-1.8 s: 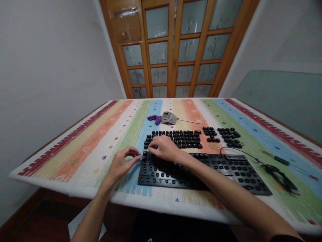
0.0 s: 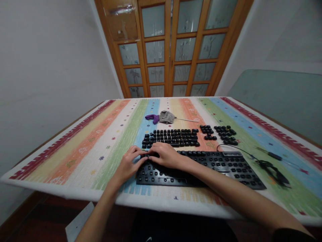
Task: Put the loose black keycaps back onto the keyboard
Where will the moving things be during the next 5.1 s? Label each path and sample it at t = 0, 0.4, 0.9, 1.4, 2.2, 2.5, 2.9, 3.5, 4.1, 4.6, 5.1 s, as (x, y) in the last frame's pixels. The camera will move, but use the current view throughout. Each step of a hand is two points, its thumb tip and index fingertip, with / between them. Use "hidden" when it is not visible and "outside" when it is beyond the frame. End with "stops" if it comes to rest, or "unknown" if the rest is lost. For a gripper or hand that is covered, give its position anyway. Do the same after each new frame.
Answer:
black keycap: hidden hidden hidden hidden (154, 131) (152, 139) (150, 156) stops
left hand: (146, 157)/(148, 154) (144, 158)/(147, 155) (144, 158)/(144, 162) (145, 158)/(147, 158) (144, 159)/(147, 158) (143, 159)/(147, 158) (146, 160)/(149, 157) stops
right hand: (150, 158)/(149, 156) (147, 159)/(148, 158) (148, 159)/(149, 161) (149, 151)/(147, 153) (155, 129)/(155, 130) (152, 141)/(152, 140) (151, 160)/(153, 159) (150, 159)/(152, 159) (152, 159)/(151, 159) (152, 159)/(152, 158) (152, 159)/(153, 160)

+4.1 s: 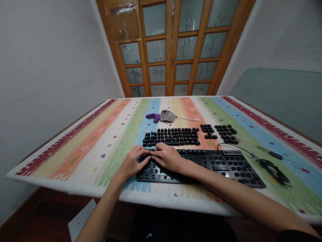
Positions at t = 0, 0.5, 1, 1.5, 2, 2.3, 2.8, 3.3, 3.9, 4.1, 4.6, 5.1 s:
black keycap: hidden hidden hidden hidden hidden hidden hidden (159, 129) (158, 129) (157, 130) (155, 153) (155, 154)
left hand: (149, 157)/(151, 155) (149, 157)/(151, 155) (149, 157)/(151, 156) (150, 157)/(150, 160) (150, 131)/(151, 131) (150, 132)/(152, 133) (151, 133)/(151, 133) (150, 134)/(150, 134) (149, 131)/(149, 132) (150, 133)/(150, 133) (152, 156)/(154, 154) (153, 157)/(155, 156)
right hand: (152, 157)/(151, 157) (152, 157)/(152, 156) (153, 157)/(154, 158) (153, 157)/(156, 160) (155, 155)/(157, 157) (162, 151)/(162, 153) (163, 133)/(163, 135) (160, 129)/(160, 129) (159, 129)/(158, 129) (158, 131)/(157, 131) (158, 157)/(157, 157) (157, 156)/(157, 157)

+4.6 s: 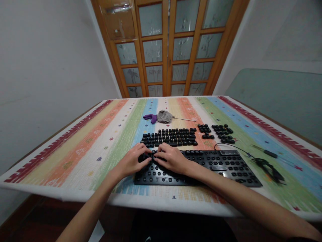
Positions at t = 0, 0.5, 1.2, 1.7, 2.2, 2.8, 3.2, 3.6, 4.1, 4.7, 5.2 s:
left hand: (150, 158)/(152, 156) (151, 159)/(153, 158) (152, 158)/(149, 160) (151, 158)/(151, 158) (152, 158)/(152, 158) (151, 158)/(152, 158) (153, 158)/(153, 159) (152, 159)/(152, 163) (155, 164)/(153, 168) (157, 130)/(157, 130) (159, 131)/(159, 131)
right hand: (155, 159)/(154, 158) (155, 158)/(154, 158) (155, 158)/(156, 159) (155, 158)/(155, 158) (155, 158)/(155, 158) (155, 158)/(155, 158) (155, 158)/(156, 158) (154, 159)/(158, 162) (155, 160)/(159, 163) (164, 149)/(165, 151) (171, 147)/(169, 148)

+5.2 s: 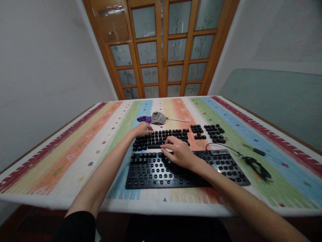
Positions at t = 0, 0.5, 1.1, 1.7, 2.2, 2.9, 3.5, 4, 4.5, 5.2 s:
black keycap: (152, 131) (150, 131) (151, 158) stops
black keycap: hidden hidden hidden hidden hidden hidden (156, 132) (154, 128) (156, 156) (154, 159)
left hand: (152, 132)/(153, 133) (150, 131)/(150, 133) (148, 160)/(150, 160) (149, 162)/(150, 160) (148, 161)/(149, 165) (150, 148)/(149, 152) (157, 131)/(156, 133) (154, 128)/(153, 129) (156, 155)/(154, 157) (153, 163)/(154, 161)
right hand: (163, 149)/(161, 150) (162, 150)/(159, 150) (154, 159)/(152, 155) (152, 162)/(152, 160) (151, 161)/(154, 164) (155, 158)/(156, 160) (165, 149)/(164, 152) (165, 149)/(164, 150) (157, 158)/(155, 156) (156, 162)/(156, 160)

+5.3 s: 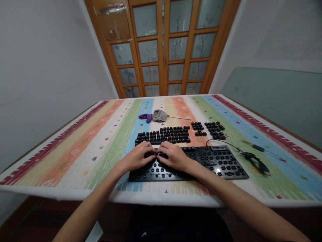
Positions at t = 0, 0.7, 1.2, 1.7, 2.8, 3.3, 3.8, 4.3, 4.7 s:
black keycap: hidden hidden hidden hidden (162, 126) (162, 139) (160, 148) (162, 151) (160, 154)
left hand: (155, 157)/(157, 156) (155, 156)/(156, 155) (155, 157)/(156, 160) (158, 159)/(158, 160) (163, 128)/(161, 129) (162, 140)/(160, 142) (160, 151)/(159, 152) (161, 151)/(159, 152) (159, 157)/(159, 155)
right hand: (158, 156)/(157, 154) (158, 156)/(158, 155) (158, 157)/(160, 160) (158, 157)/(159, 159) (165, 150)/(166, 152) (163, 148)/(161, 144) (163, 153)/(160, 151) (162, 155)/(160, 153) (162, 156)/(159, 153)

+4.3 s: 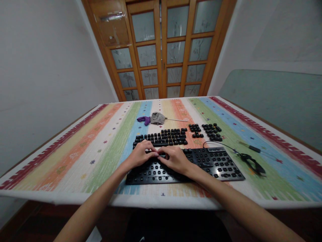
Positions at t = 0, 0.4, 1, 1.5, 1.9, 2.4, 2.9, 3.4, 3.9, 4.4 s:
black keycap: hidden hidden hidden hidden hidden hidden (162, 130) (162, 130) (162, 144) (162, 155)
left hand: (158, 154)/(156, 155) (156, 159)/(156, 157) (156, 159)/(157, 159) (156, 159)/(156, 160) (156, 158)/(158, 158) (157, 153)/(157, 155) (162, 129)/(162, 130) (162, 130)/(161, 131) (162, 147)/(160, 148) (161, 156)/(161, 155)
right hand: (159, 157)/(157, 156) (160, 159)/(156, 156) (160, 159)/(157, 156) (160, 159)/(158, 160) (160, 158)/(157, 158) (161, 155)/(159, 156) (172, 139)/(169, 141) (173, 139)/(170, 140) (165, 148)/(162, 142) (164, 157)/(163, 156)

